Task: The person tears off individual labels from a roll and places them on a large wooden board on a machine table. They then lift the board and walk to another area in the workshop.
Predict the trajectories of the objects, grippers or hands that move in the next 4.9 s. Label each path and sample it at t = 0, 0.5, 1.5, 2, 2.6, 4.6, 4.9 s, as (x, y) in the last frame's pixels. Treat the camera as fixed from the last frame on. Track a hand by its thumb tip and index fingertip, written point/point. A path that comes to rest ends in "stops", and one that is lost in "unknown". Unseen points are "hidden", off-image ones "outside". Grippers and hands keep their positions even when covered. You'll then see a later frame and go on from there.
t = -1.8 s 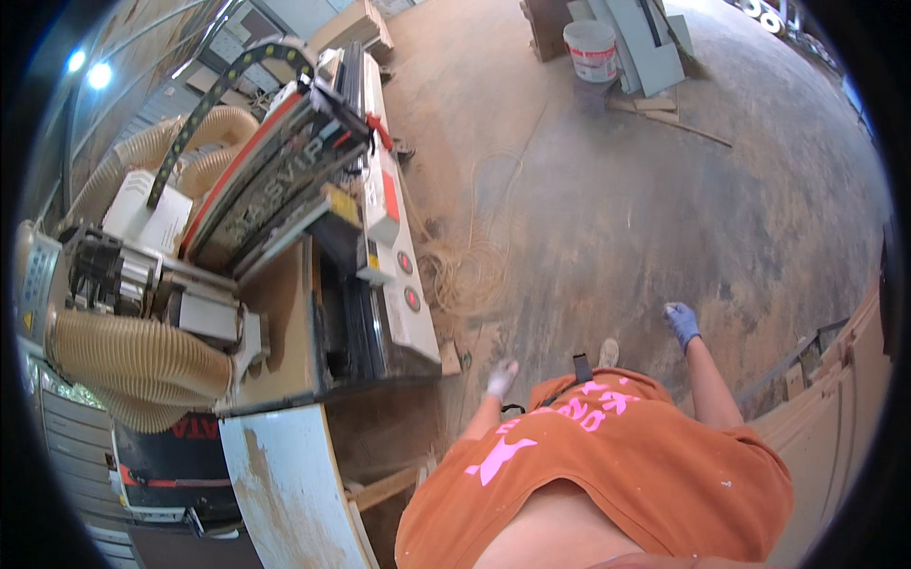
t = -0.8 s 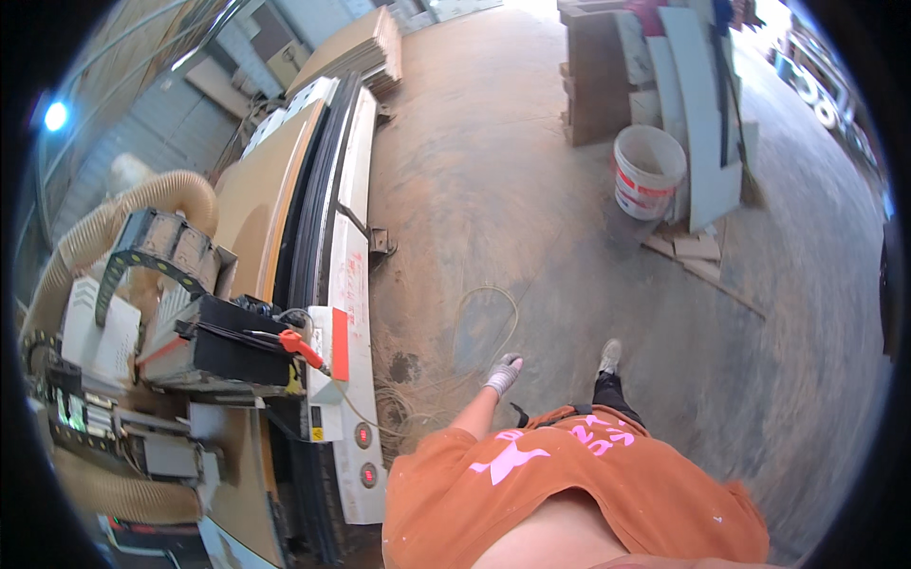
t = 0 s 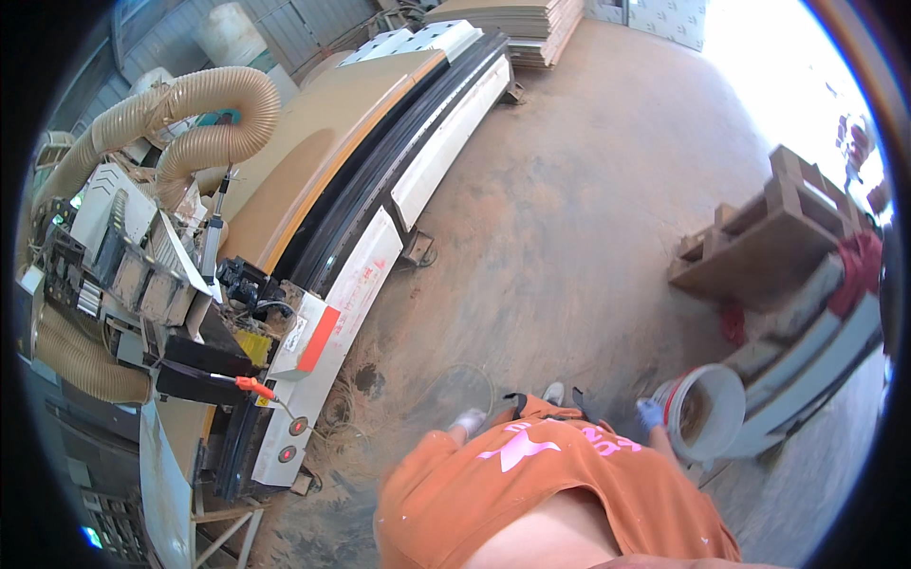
left hand: (488, 419)/(482, 420) (581, 259)/(574, 259) (605, 114)/(601, 117) (636, 117)/(634, 122) (647, 71)/(643, 74) (700, 70)/(702, 73) (701, 70)/(703, 73)
right hand: (636, 401)/(636, 405) (678, 350)/(677, 354) (708, 212)/(709, 216) (706, 111)/(705, 114) (714, 113)/(713, 115) (709, 53)/(710, 56) (698, 53)/(697, 57)

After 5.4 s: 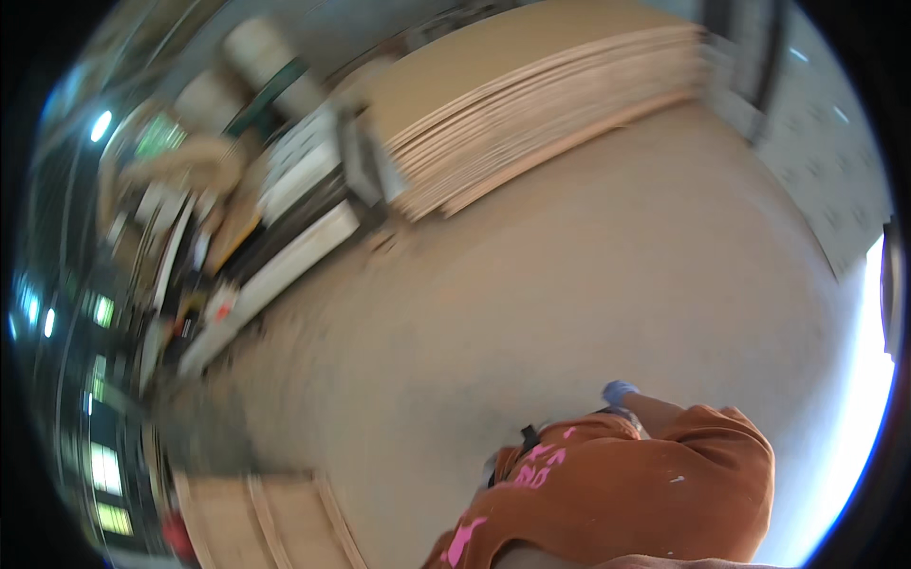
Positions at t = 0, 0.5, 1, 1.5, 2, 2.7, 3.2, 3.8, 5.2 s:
left hand: (504, 446)/(506, 447) (457, 452)/(459, 452) (382, 467)/(389, 466) (362, 480)/(369, 484) (278, 431)/(282, 431) (255, 448)/(259, 450) (233, 428)/(235, 429) (216, 437)/(218, 437) (187, 426)/(188, 427)
right hand: (607, 397)/(609, 397) (572, 362)/(573, 363) (403, 331)/(410, 330) (338, 374)/(343, 373) (309, 340)/(315, 339) (245, 371)/(250, 371) (247, 356)/(251, 356) (204, 386)/(208, 385) (189, 389)/(192, 388)

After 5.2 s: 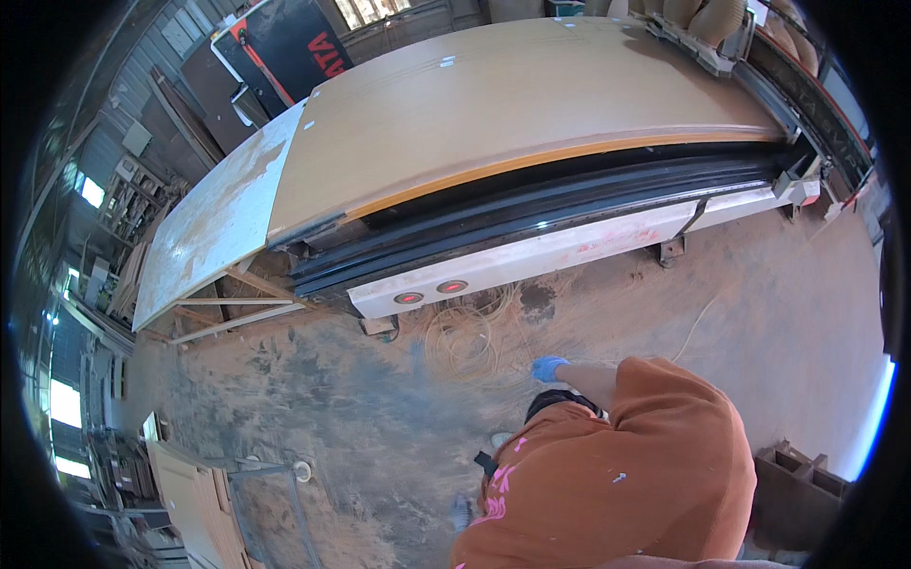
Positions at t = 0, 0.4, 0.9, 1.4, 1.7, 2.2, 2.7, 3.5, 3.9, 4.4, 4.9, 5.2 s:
left hand: (462, 490)/(465, 492) (410, 459)/(414, 458) (370, 452)/(373, 450) (307, 446)/(311, 444) (268, 418)/(274, 418) (231, 385)/(234, 386) (204, 395)/(207, 396) (185, 405)/(188, 407) (177, 422)/(180, 425) (157, 389)/(160, 390) (153, 381)/(157, 383) (149, 366)/(151, 367)
right hand: (532, 375)/(534, 371) (537, 378)/(543, 377) (398, 330)/(402, 328) (319, 358)/(327, 357) (330, 347)/(338, 347) (232, 327)/(237, 326) (229, 336)/(235, 337) (180, 338)/(184, 337) (165, 363)/(168, 364) (149, 349)/(151, 350) (140, 339)/(142, 339) (143, 325)/(144, 325)

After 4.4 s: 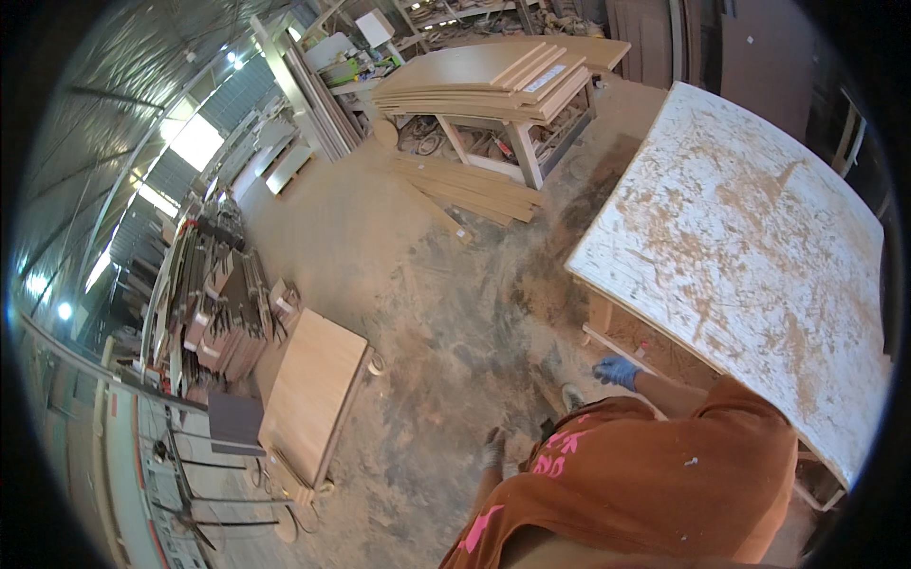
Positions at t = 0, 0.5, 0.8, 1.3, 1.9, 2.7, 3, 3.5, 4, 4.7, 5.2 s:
left hand: (501, 430)/(499, 428) (468, 368)/(468, 371) (449, 296)/(448, 297) (547, 201)/(550, 205) (590, 138)/(591, 142) (646, 92)/(646, 96) (660, 97)/(659, 100) (720, 103)/(719, 108) (758, 130)/(756, 135) (796, 139)/(794, 143) (841, 118)/(843, 125)
right hand: (596, 369)/(592, 369) (522, 267)/(522, 267) (540, 229)/(541, 230) (645, 148)/(647, 147) (677, 111)/(684, 111) (698, 99)/(706, 101) (716, 103)/(723, 105) (729, 125)/(733, 130) (789, 156)/(792, 161) (847, 138)/(848, 140) unknown

